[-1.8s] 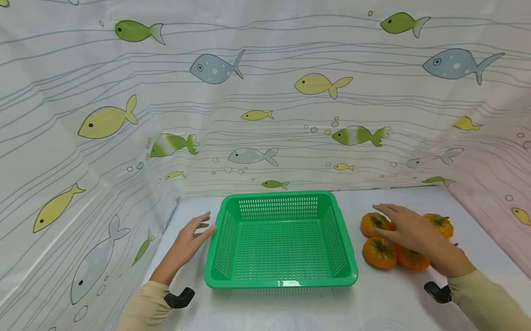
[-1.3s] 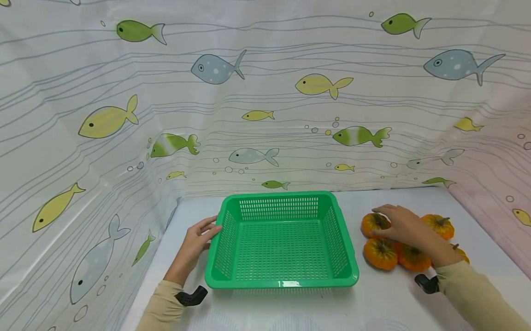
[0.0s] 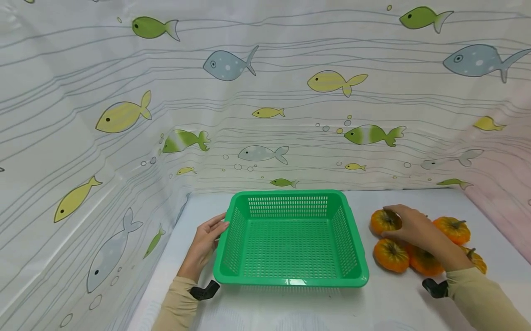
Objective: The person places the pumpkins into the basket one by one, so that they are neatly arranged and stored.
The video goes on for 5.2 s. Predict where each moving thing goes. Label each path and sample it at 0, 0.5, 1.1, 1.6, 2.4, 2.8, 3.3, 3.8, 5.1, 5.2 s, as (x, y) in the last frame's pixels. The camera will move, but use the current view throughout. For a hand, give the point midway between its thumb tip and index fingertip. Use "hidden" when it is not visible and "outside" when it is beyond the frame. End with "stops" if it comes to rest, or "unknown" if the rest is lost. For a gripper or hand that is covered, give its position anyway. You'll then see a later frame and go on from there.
small orange pumpkin: (385, 222) (381, 217) (373, 211) (363, 208) (331, 208) (313, 209) (291, 211) (273, 218) (259, 225) (260, 225)
right hand: (378, 223) (375, 217) (367, 211) (358, 208) (324, 209) (306, 210) (284, 213) (265, 220) (253, 226) (253, 226)

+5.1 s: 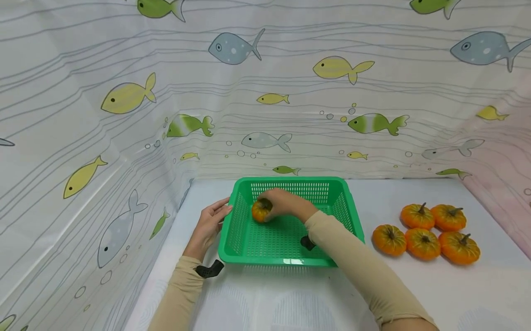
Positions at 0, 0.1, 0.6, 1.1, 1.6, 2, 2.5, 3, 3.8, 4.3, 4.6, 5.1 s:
small orange pumpkin: (417, 217) (417, 217) (417, 217) (417, 217) (417, 217) (417, 217) (417, 217) (417, 217) (415, 213) (410, 207) (402, 205) (387, 201)
right hand: (256, 211) (256, 212) (266, 204) (310, 193) (370, 194) (403, 204) (413, 214) (412, 215) (410, 212) (402, 208) (392, 205) (379, 200)

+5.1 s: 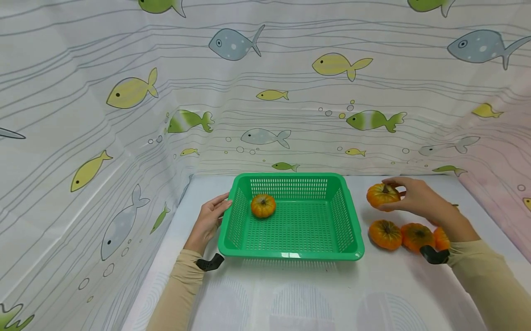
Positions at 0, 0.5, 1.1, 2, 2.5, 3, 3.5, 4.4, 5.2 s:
small orange pumpkin: (382, 197) (366, 192) (341, 189) (311, 191) (295, 198) (287, 205) stops
right hand: (375, 196) (361, 191) (336, 190) (304, 194) (289, 200) (281, 205) (280, 206) (282, 200) (322, 183)

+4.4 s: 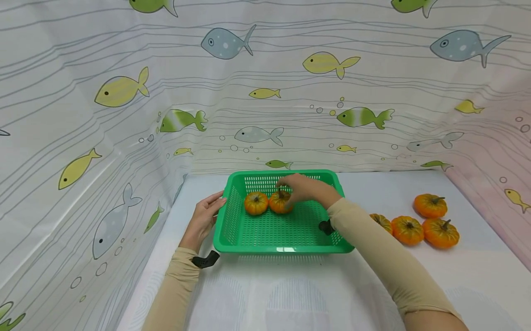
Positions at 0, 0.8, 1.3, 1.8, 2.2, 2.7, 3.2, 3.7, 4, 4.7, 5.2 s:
small orange pumpkin: (430, 206) (430, 206) (430, 206) (430, 206) (430, 206) (430, 206) (429, 206) (427, 205) (420, 199) (391, 188) (360, 189)
right hand: (275, 197) (314, 180) (346, 181) (385, 180) (412, 187) (429, 192) (428, 200) (426, 201) (417, 196) (384, 185) (355, 187)

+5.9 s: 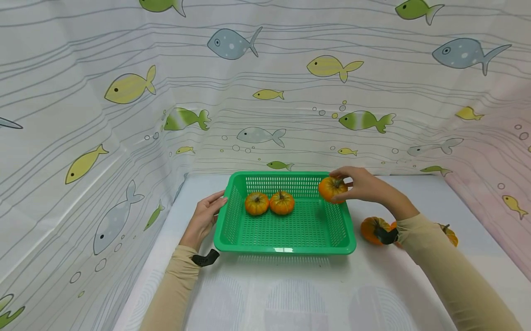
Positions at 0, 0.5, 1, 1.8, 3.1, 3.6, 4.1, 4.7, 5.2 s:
small orange pumpkin: (333, 189) (318, 192) (311, 196) (308, 203) stops
right hand: (327, 188) (311, 192) (302, 196) (300, 205) (300, 197) (313, 189) (335, 196) (355, 213) (366, 226)

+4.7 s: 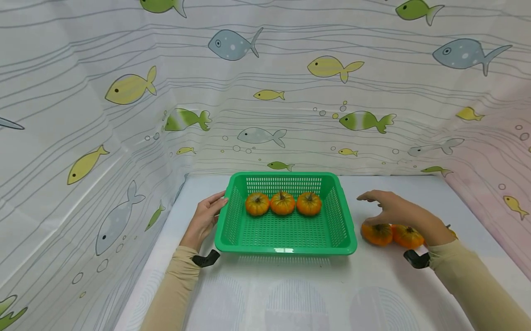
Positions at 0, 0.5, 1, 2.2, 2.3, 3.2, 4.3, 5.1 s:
small orange pumpkin: (377, 232) (377, 232) (376, 230) (377, 225) (377, 224) (363, 203) (328, 205) (294, 210)
right hand: (356, 213) (366, 227) (368, 231) (368, 224) (368, 222) (355, 204) (319, 207) (287, 214)

